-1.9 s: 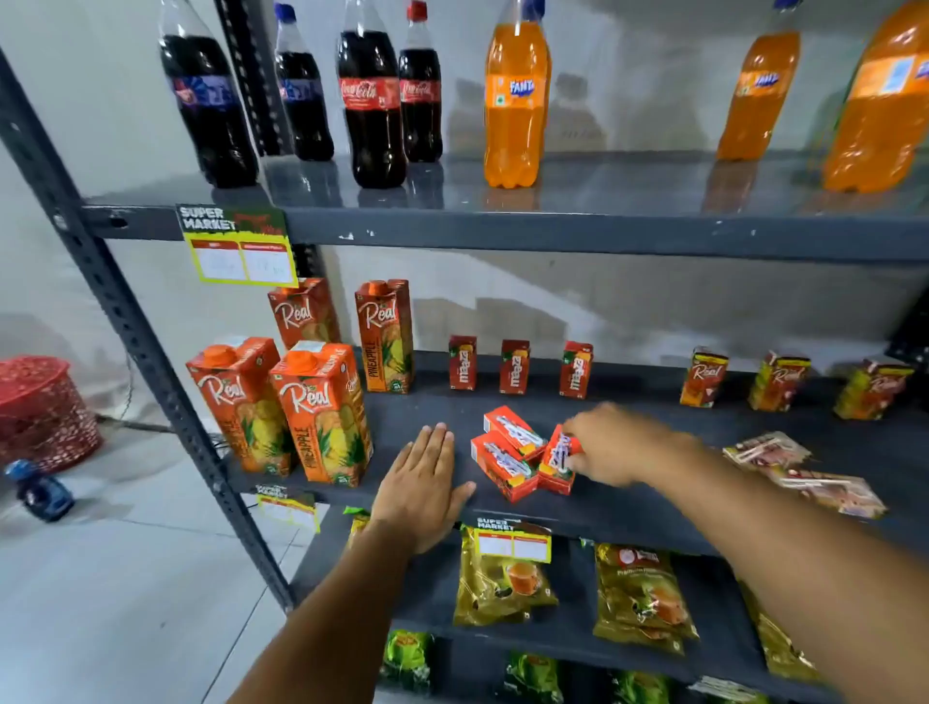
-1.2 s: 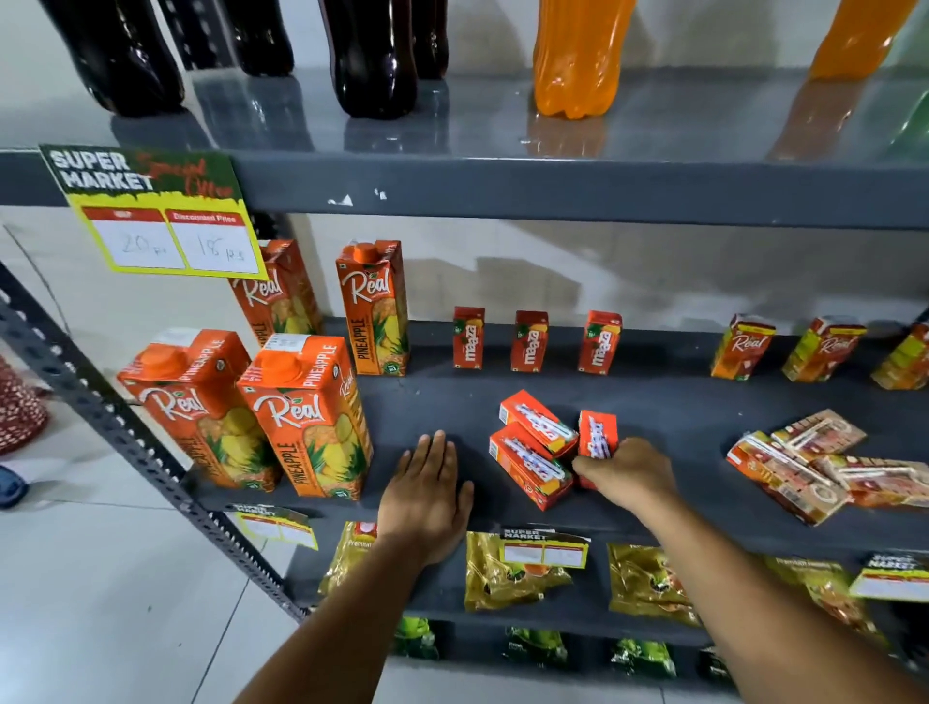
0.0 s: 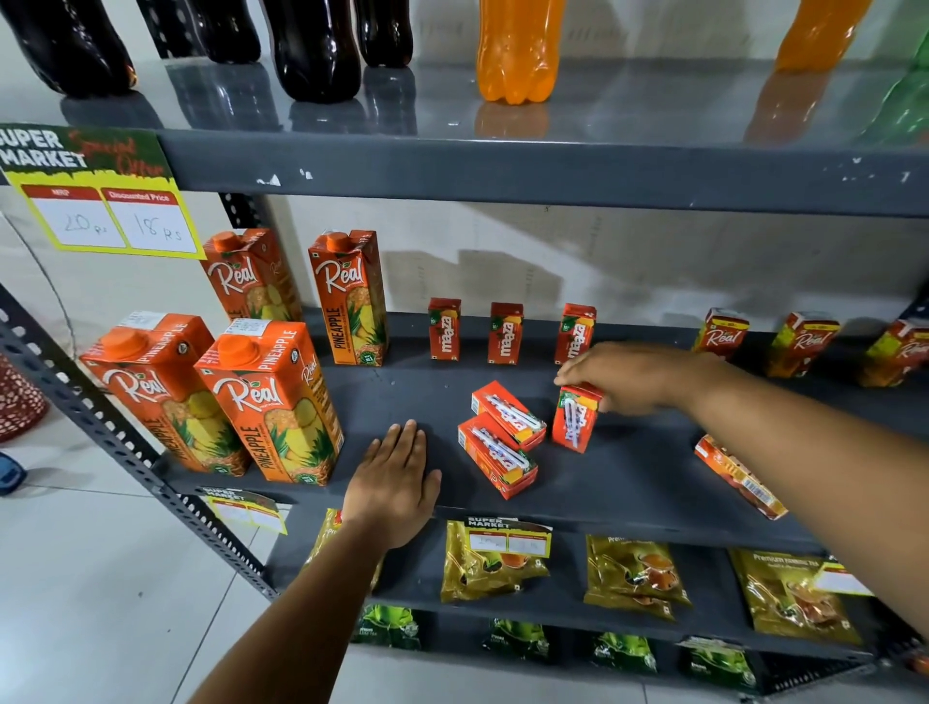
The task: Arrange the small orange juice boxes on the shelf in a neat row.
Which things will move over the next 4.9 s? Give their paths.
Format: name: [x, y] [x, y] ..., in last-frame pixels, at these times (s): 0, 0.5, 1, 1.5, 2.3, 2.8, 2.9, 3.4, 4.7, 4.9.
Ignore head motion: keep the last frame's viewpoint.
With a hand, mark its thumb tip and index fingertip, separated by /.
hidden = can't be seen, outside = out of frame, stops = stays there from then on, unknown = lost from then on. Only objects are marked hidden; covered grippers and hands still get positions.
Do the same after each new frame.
small orange Maaza juice box: [576, 417] [589, 424] [554, 425] stops
small orange Maaza juice box: [496, 456] [496, 456] [493, 449] [472, 415] [456, 425] [462, 418] stops
left hand: [435, 465]/[419, 422] [436, 465]/[419, 423] [430, 463]/[417, 422] [426, 464]/[403, 423] stops
right hand: [589, 404]/[561, 375] [563, 386]/[597, 395] [492, 490]/[527, 462] [469, 402]/[466, 399] [455, 422]/[432, 386] [490, 393]/[497, 369] [509, 430]/[525, 393] [518, 419]/[525, 385] [511, 408]/[494, 360] [509, 408]/[528, 395]

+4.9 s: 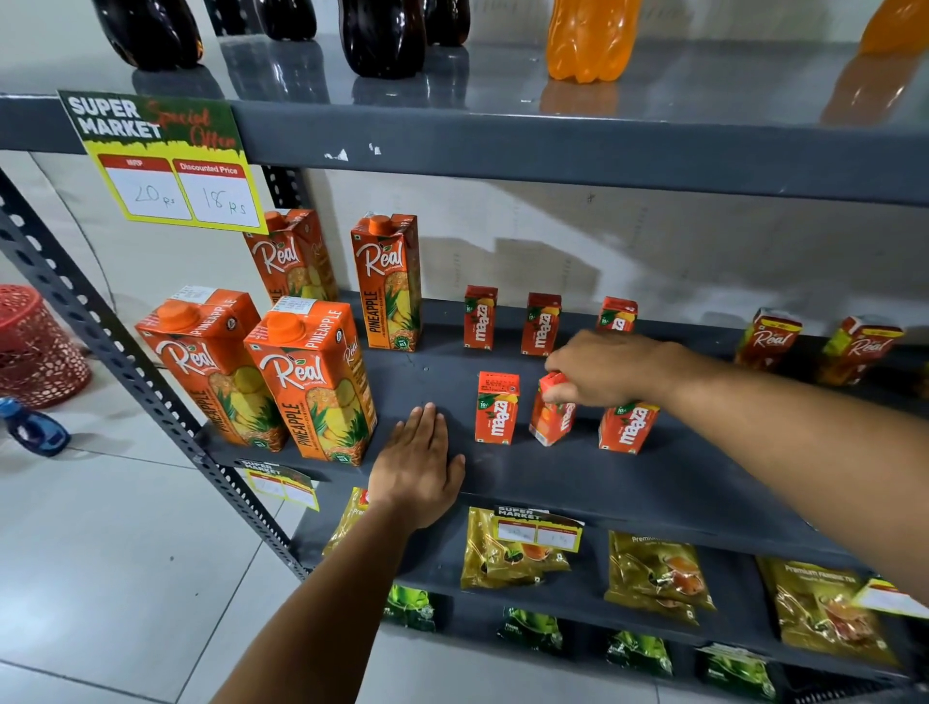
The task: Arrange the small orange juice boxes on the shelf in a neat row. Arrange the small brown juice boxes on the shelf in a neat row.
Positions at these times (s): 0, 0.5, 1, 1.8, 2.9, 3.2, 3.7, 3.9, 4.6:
small orange Maaza juice box: [627, 424] [627, 424] [627, 424] [602, 415] stops
small orange Maaza juice box: [496, 408] [496, 408] [496, 408] [523, 410] stops
small brown Real juice box: [798, 466] [798, 466] [798, 466] [798, 466] [838, 477] [906, 457] [892, 447] [852, 440] [838, 454]
left hand: [460, 450]/[437, 406] [458, 450]/[436, 408] [460, 402]/[441, 389] [517, 377]/[520, 385] [730, 533]/[707, 471] [745, 516]/[689, 457] [749, 516]/[691, 452] [750, 517]/[689, 447] [748, 516]/[679, 447]
right hand: [546, 400]/[565, 388] [537, 387]/[570, 389] [696, 347]/[683, 354] [603, 372]/[591, 384] [818, 516]/[849, 497] [799, 433]/[761, 407] [804, 443]/[745, 416] [817, 414]/[745, 399] [764, 411]/[772, 399]

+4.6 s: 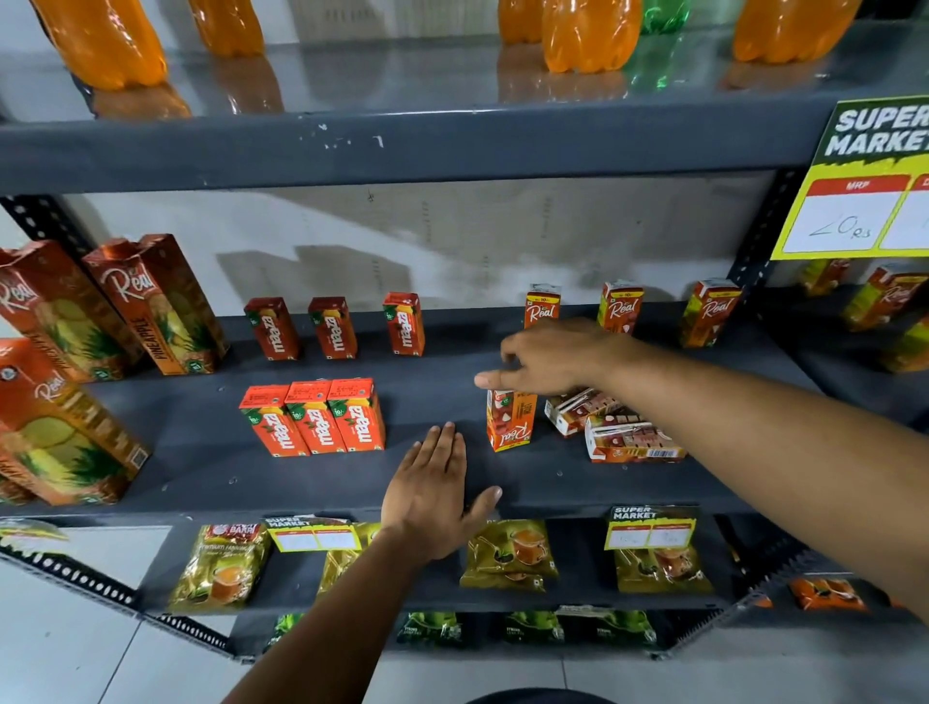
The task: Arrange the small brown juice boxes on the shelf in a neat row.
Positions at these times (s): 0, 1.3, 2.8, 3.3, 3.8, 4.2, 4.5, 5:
small brown Real juice box: [579, 409] [559, 415] [574, 371] [574, 375] [576, 383] [555, 382] [556, 383] [559, 389]
right hand: [478, 384]/[514, 370] [548, 432]/[526, 382] [556, 386]/[570, 345] [543, 377]/[592, 334] [553, 340]/[594, 342] [567, 395]/[533, 333] [569, 383]/[529, 346] [662, 453]/[622, 400]

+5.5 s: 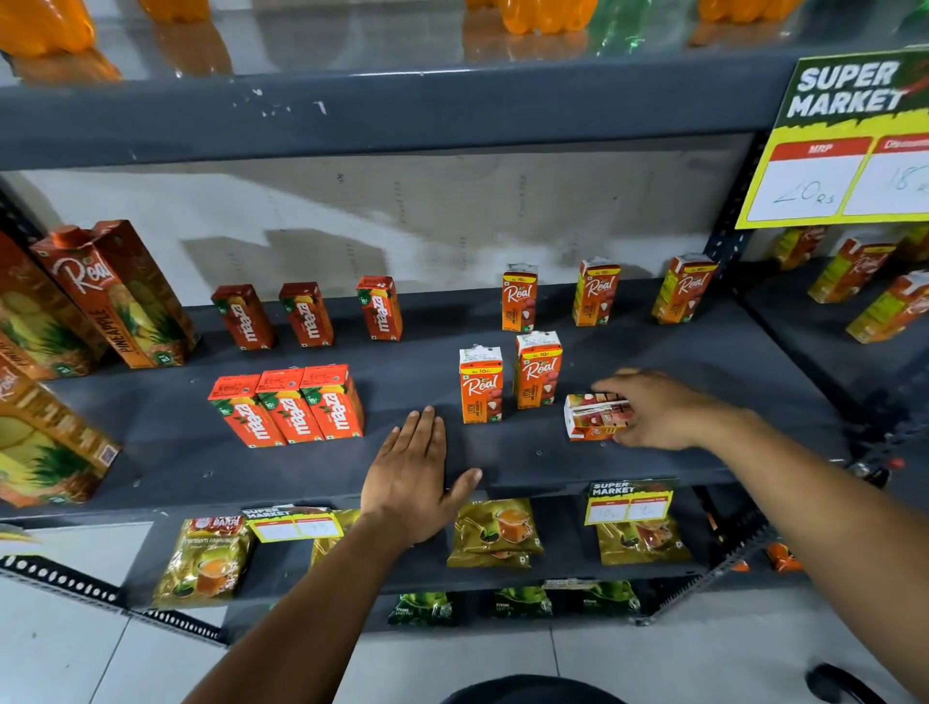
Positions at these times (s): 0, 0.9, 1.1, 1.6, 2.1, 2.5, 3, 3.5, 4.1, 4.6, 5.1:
small brown Real juice box: [480, 385] [480, 385] [480, 385] [480, 385] [480, 385] [497, 371] [495, 378] [516, 385] [598, 417] stops
small brown Real juice box: [537, 369] [537, 369] [537, 369] [537, 369] [537, 369] [536, 369] [535, 371] [558, 382] [643, 417] [647, 423] [654, 421]
small brown Real juice box: [604, 415] [625, 354] [622, 359] [625, 358] [628, 363] [577, 365] [579, 365] [602, 375] [695, 412] [699, 419] [711, 418]
left hand: [474, 467]/[435, 412] [474, 466]/[435, 413] [475, 465]/[435, 413] [474, 466]/[434, 412] [448, 369]/[435, 371] [500, 338]/[493, 346] [526, 374]/[495, 339] [554, 401]/[533, 368] [639, 438]/[615, 401] [652, 444]/[623, 409] [657, 451]/[619, 404]
right hand: [610, 439]/[591, 385] [595, 373]/[658, 332] [606, 345]/[657, 310] [611, 354]/[619, 314] [630, 321]/[621, 331] [568, 327]/[564, 341] [570, 326]/[561, 341] [604, 327]/[586, 346] [699, 371]/[663, 384] [707, 379]/[670, 389] [740, 367]/[669, 383]

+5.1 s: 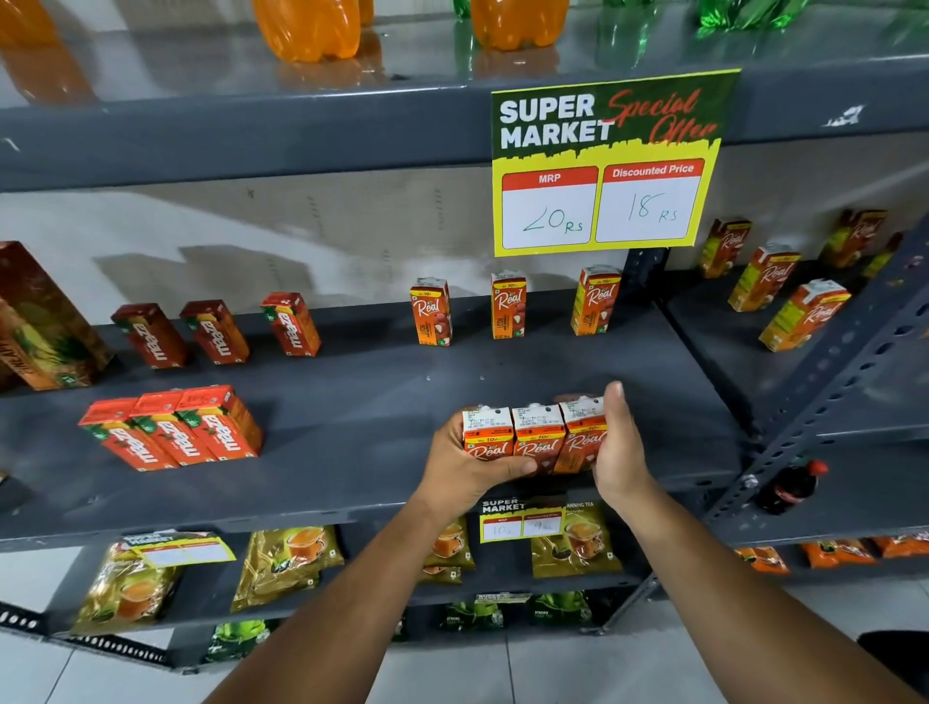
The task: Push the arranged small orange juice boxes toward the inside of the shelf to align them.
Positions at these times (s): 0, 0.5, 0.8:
left hand: [531, 469]/[504, 420] [309, 488]/[320, 445] outside/[17, 534]
right hand: [605, 383]/[557, 398] [606, 499]/[582, 528] [312, 558]/[317, 560]

